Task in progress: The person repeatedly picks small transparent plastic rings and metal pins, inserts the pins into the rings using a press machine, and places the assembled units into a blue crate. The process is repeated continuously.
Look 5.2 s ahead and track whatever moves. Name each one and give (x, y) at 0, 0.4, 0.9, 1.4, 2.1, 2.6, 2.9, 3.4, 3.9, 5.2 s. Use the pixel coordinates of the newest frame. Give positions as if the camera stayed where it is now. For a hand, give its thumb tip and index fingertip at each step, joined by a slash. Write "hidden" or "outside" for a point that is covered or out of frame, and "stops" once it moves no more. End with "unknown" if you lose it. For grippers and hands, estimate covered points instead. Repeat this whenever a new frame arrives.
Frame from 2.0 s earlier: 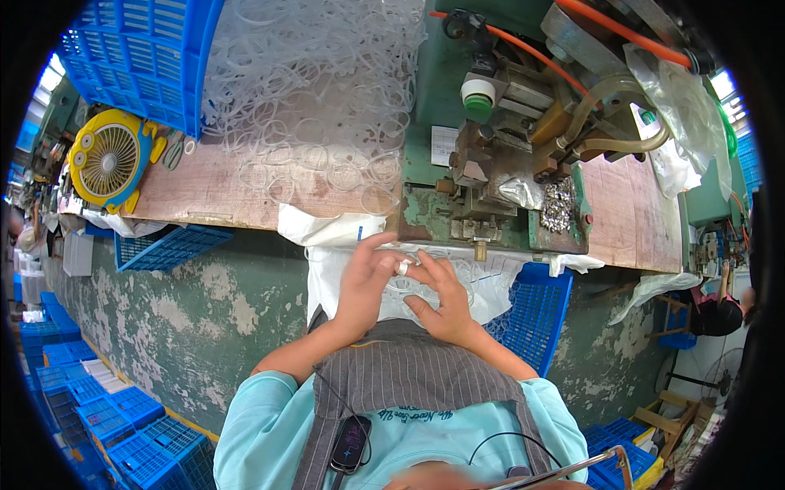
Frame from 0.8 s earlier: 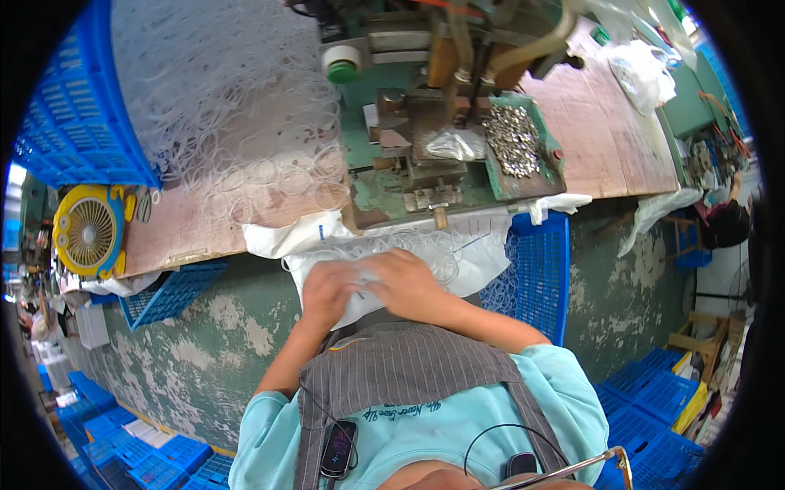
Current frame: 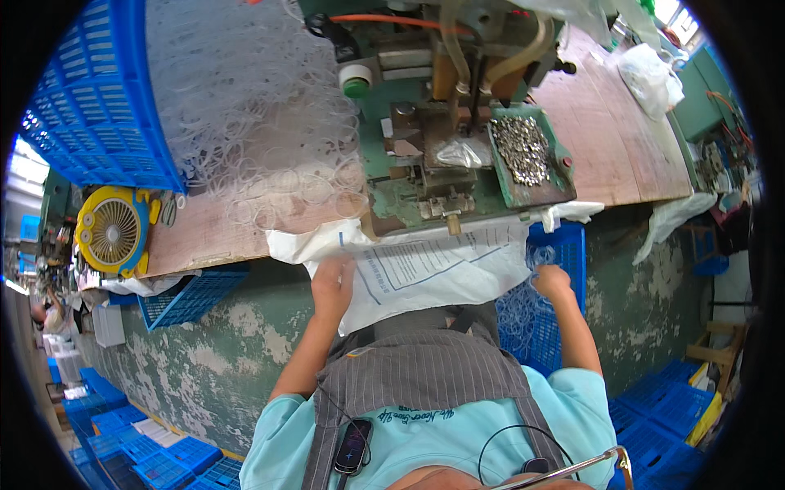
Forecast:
clear plastic eyeglass frame: hidden hidden (291, 190) (449, 213) (464, 220) (459, 219) (459, 219) (459, 219) (459, 219) hidden
clear plastic eyeglass frame: hidden hidden hidden hidden hidden hidden (320, 191) (417, 193) (441, 205) (463, 214)
left hand: (349, 265)/(348, 261) (338, 222)/(334, 208) (311, 169)/(306, 166) (457, 250)/(461, 227) (458, 238)/(471, 220) (344, 189)/(336, 182) (332, 178)/(323, 178) (438, 216)/(443, 195) (455, 242)/(461, 212) (471, 243)/(477, 218)
right hand: (536, 280)/(539, 273) (530, 181)/(542, 173) (498, 151)/(502, 151) (531, 154)/(530, 148) (534, 156)/(535, 149) (530, 157)/(530, 150) (505, 154)/(503, 142) (480, 160)/(490, 137) (464, 162)/(483, 128) (525, 155)/(530, 154)

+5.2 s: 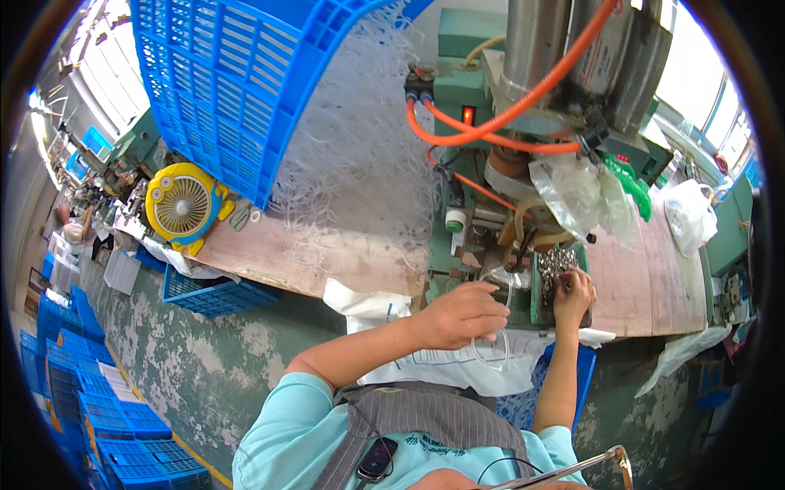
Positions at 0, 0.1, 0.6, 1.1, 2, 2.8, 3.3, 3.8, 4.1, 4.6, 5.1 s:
handful of clear plastic eyeglass frames: hidden hidden hidden (349, 168) (373, 259) hidden hidden hidden hidden hidden hidden
clear plastic eyeglass frame: hidden hidden hidden hidden hidden (384, 257) (436, 233) (491, 323) stops
left hand: (495, 342)/(505, 324) (489, 340)/(499, 321) (349, 85)/(342, 50) (368, 178)/(378, 165) (385, 261)/(396, 257) (408, 250)/(403, 243) (448, 224)/(451, 220) (491, 344)/(502, 323) (493, 346)/(502, 325) (410, 256)/(412, 244) (362, 239)/(366, 233)
right hand: (560, 280)/(564, 280) (564, 279)/(567, 277) (564, 279)/(565, 278) (565, 277)/(566, 277) (570, 278)/(573, 277) (527, 276)/(531, 265) (506, 272)/(529, 248) (551, 266)/(572, 251) (562, 288)/(569, 280) (565, 282)/(565, 277) (567, 278)/(568, 273)

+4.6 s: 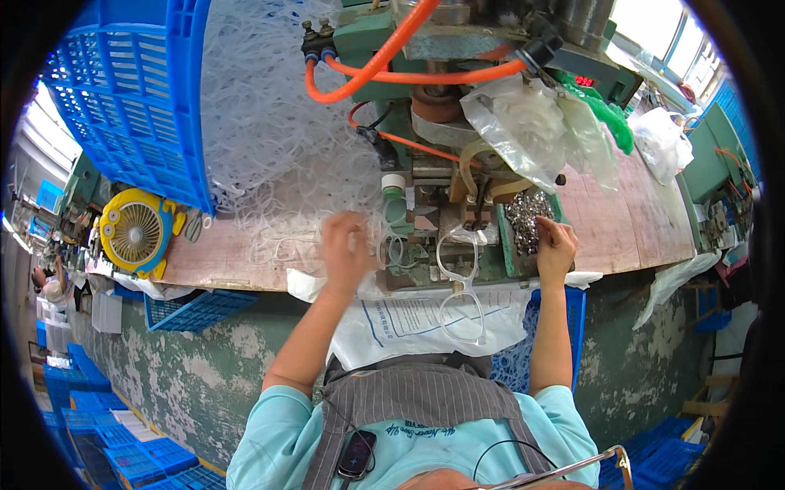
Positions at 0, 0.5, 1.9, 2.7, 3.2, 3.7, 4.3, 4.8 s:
clear plastic eyeglass frame: hidden (303, 245) (387, 174) (466, 285) stops
clear plastic eyeglass frame: hidden hidden hidden hidden hidden hidden (305, 244) (312, 221)
left hand: (362, 230)/(361, 217) (314, 221)/(317, 213) (390, 182)/(393, 174) (464, 302)/(472, 289) (432, 285)/(434, 272) (338, 206)/(337, 213) (318, 232)/(317, 235) (303, 212)/(313, 211)
right hand: (539, 226)/(538, 221) (540, 223)/(541, 216) (470, 226)/(497, 182) (551, 224)/(556, 215) (543, 225)/(544, 221) (552, 226)/(552, 222) (501, 231)/(501, 220) (472, 233)/(493, 202)

